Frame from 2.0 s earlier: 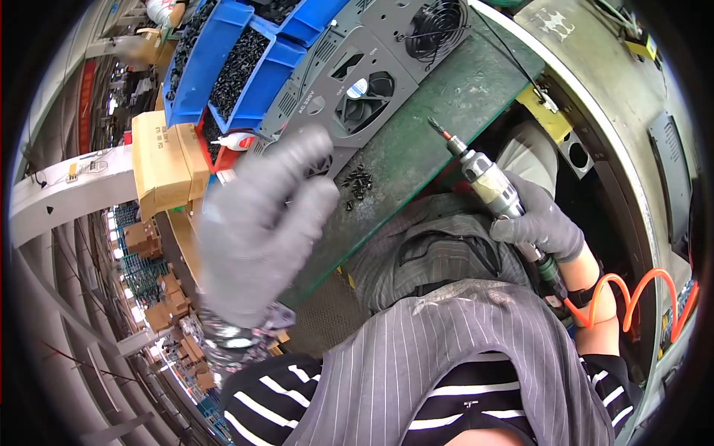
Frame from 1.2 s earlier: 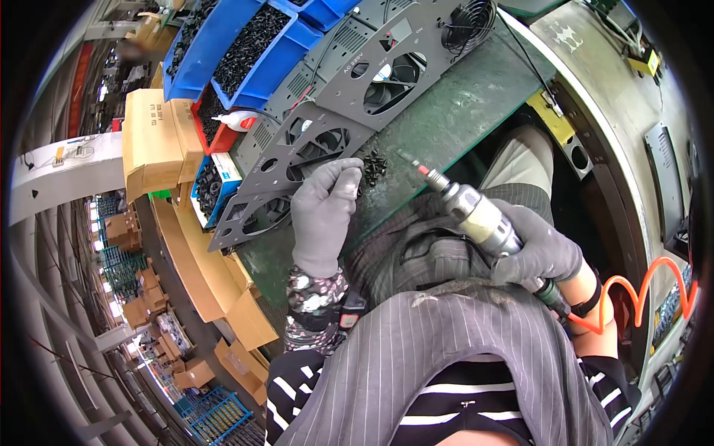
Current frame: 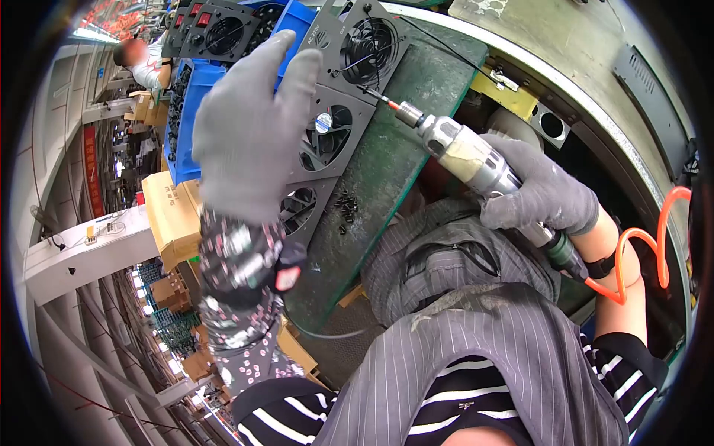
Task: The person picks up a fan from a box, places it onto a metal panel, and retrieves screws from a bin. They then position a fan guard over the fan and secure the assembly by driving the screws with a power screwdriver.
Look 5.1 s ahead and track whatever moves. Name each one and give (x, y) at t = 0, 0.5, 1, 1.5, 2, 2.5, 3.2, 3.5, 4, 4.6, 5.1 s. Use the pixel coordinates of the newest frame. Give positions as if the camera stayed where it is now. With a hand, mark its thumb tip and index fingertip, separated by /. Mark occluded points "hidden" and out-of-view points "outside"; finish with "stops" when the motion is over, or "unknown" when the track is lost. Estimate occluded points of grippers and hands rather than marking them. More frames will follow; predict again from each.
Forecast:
pneumatic screwdriver: (480, 167) (462, 142) (448, 156) (463, 147) (463, 145) (458, 150) (442, 146) (431, 160) (458, 217) (457, 225) (444, 244)
gray metal fan panel: (355, 49) (356, 42) (356, 49) (362, 50) (360, 46) (359, 53) (358, 68) (344, 60) (358, 70) stops
left hand: (309, 51)/(287, 43) (317, 44)/(308, 47) (317, 51)/(309, 54) (323, 48)/(314, 50) (324, 45)/(311, 42) (324, 50)/(310, 45) (321, 44)/(314, 67) (292, 50)/(291, 67) (335, 230)/(331, 220) (336, 214)/(334, 209) (333, 220)/(328, 212)
right hand: (485, 219)/(459, 157) (469, 188)/(443, 140) (466, 215)/(434, 166) (471, 202)/(440, 138) (468, 199)/(439, 133) (461, 197)/(441, 148) (459, 179)/(430, 151) (428, 216)/(415, 160) (455, 258)/(449, 212) (449, 263)/(448, 215) (442, 284)/(434, 234)

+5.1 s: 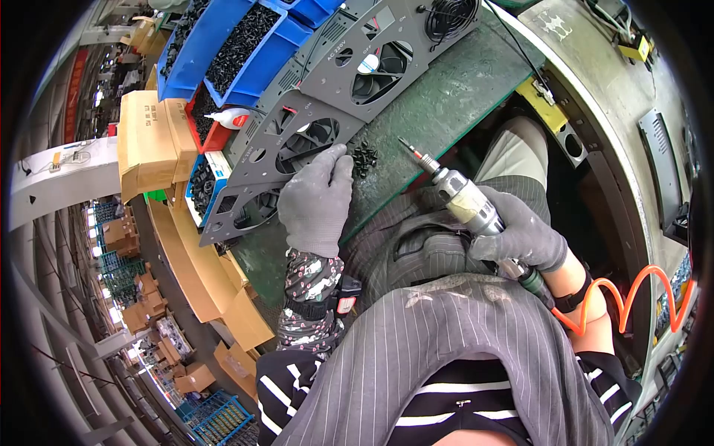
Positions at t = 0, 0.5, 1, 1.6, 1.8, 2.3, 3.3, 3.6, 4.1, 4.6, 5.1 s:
pneumatic screwdriver: (475, 212) (479, 214) (489, 213) (516, 169) (520, 138) (514, 129) (499, 122) (510, 154) (494, 182) (494, 186) (477, 224)
gray metal fan panel: (437, 20) (437, 20) (437, 20) (437, 20) (437, 20) (440, 11) (428, 25) (454, 22) stops
left hand: (346, 158)/(339, 150) (357, 136)/(359, 129) (374, 116)/(391, 122) (400, 81)/(392, 79) outside outside outside outside (351, 49)/(335, 14) (358, 179)/(350, 169) (341, 155)/(349, 160)
right hand: (472, 253)/(458, 202) (472, 257)/(458, 204) (498, 266)/(466, 209) (511, 211)/(496, 165) (512, 169)/(498, 131) (507, 159)/(491, 124) (493, 137)/(473, 115) (504, 185)/(491, 147) (484, 214)/(485, 177) (483, 219)/(483, 174) (480, 277)/(461, 227)

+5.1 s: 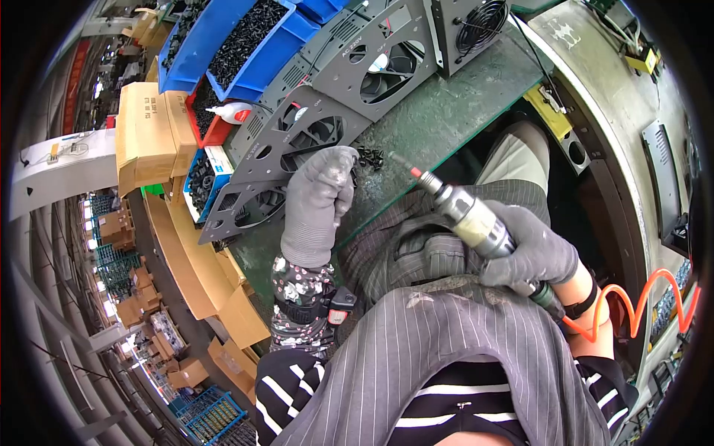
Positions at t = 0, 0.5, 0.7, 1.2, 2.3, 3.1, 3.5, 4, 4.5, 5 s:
pneumatic screwdriver: (481, 227) (498, 235) (509, 223) (579, 124) (579, 96) (515, 171) (513, 184) (504, 198) (446, 257) (447, 267)
gray metal fan panel: (469, 28) (469, 28) (469, 28) (469, 28) (463, 3) (488, 20) (500, 37) stops
left hand: (346, 154)/(354, 160) (391, 145)/(398, 154) (415, 129)/(414, 138) outside outside (522, 11)/(490, 3) (382, 148)/(377, 114) (360, 169)/(348, 161) (340, 180)/(351, 180) (346, 190)/(357, 193)
right hand: (483, 280)/(464, 230) (500, 285)/(477, 237) (513, 276)/(491, 232) (572, 140)/(563, 122) (575, 108)/(564, 108) (507, 203)/(502, 169) (500, 211)/(505, 176) (497, 224)/(494, 194) (442, 309)/(435, 259) (442, 318)/(432, 268)

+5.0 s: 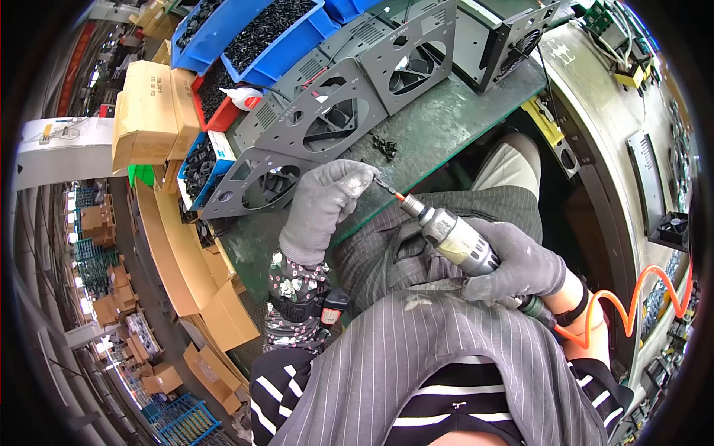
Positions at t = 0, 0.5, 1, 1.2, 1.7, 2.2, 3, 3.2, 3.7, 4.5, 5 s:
pneumatic screwdriver: (467, 248) (462, 249) (450, 252) (449, 250) (459, 252) (514, 222) (536, 139) (533, 128) (530, 130) (528, 145) (528, 146)
black wire fan guard: hidden hidden hidden hidden hidden (374, 161) (428, 67) (424, 68) (436, 72) (452, 94) (460, 94)
black cooling fan: (411, 69) (411, 69) (411, 69) (411, 69) (411, 69) (411, 69) (411, 69) (411, 69) (397, 55) (405, 86) (412, 95)
left hand: (365, 169)/(373, 175) (316, 244)/(321, 234) (226, 237)/(216, 232) (218, 237)/(210, 233) (132, 260)/(126, 255) (377, 144)/(367, 136) (401, 90)/(424, 51) (394, 96)/(411, 52) (365, 51)/(383, 42) (416, 37)/(427, 46) (423, 48)/(428, 56)
right hand: (466, 298)/(449, 251) (464, 298)/(447, 253) (452, 297)/(439, 252) (448, 295)/(438, 248) (460, 304)/(444, 251) (516, 275)/(489, 220) (547, 179)/(511, 141) (546, 161)/(507, 129) (547, 160)/(501, 130) (540, 176)/(503, 148) (545, 182)/(505, 154)

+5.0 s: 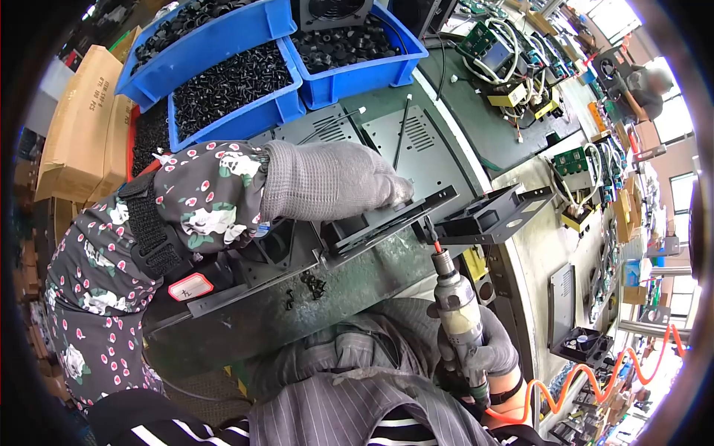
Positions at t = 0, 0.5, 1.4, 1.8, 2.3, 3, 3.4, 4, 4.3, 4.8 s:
pneumatic screwdriver: (461, 319) (465, 322) (444, 299) (424, 318) (420, 328) (409, 338) (414, 374) (414, 382) (425, 375) (424, 352)
gray metal fan panel: (393, 223) (393, 223) (404, 198) (392, 199) (372, 194) (372, 194) (372, 194) (372, 194) (372, 194) (381, 192)
black wire fan guard: (406, 227) (407, 225) (378, 198) (387, 215) stops
black cooling fan: (357, 223) (356, 224) (385, 199) (375, 207) stops
left hand: (394, 200)/(393, 198) (393, 205)/(399, 205) (412, 221)/(374, 187) (417, 217)/(376, 189) (308, 330)/(299, 291) (309, 280)/(297, 264) (318, 306)/(319, 301) (332, 313)/(333, 302) (343, 317)/(331, 295) (386, 222)/(339, 197)
right hand: (467, 367)/(435, 309) (474, 364)/(435, 305) (442, 325)/(418, 291) (421, 355)/(398, 313) (412, 363)/(404, 326) (402, 369)/(389, 328) (418, 417)/(390, 372) (416, 425)/(392, 384) (428, 422)/(398, 372) (422, 396)/(401, 347)

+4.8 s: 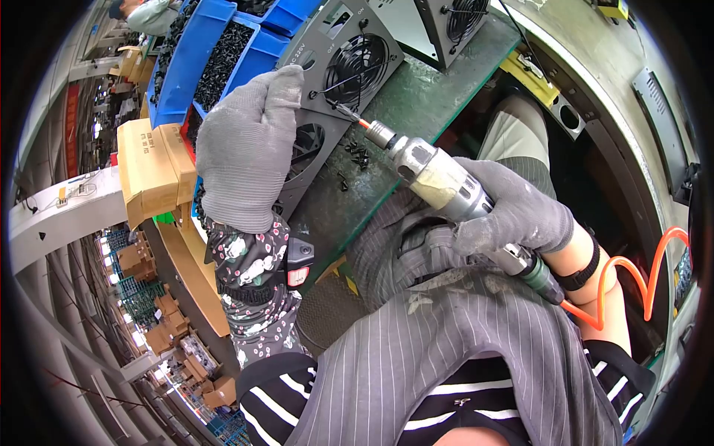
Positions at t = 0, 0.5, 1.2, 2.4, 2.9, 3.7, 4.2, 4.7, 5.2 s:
pneumatic screwdriver: (448, 188) (437, 184) (439, 189) (457, 236) (457, 236) (435, 187) (459, 199) (456, 196) (457, 217)
left hand: (297, 71)/(286, 81) (288, 77)/(289, 75) (286, 83)/(247, 57) (332, 172)/(347, 169) (342, 176)/(353, 175) (325, 57)/(293, 84) (319, 139)/(312, 118) (359, 146)/(347, 146) (342, 140)/(360, 145)
right hand: (453, 244)/(431, 193) (440, 238)/(422, 195) (451, 229)/(422, 194) (466, 297)/(441, 242) (463, 294)/(440, 244) (423, 210)/(416, 190) (449, 230)/(443, 198) (450, 232)/(444, 198) (467, 274)/(438, 222)

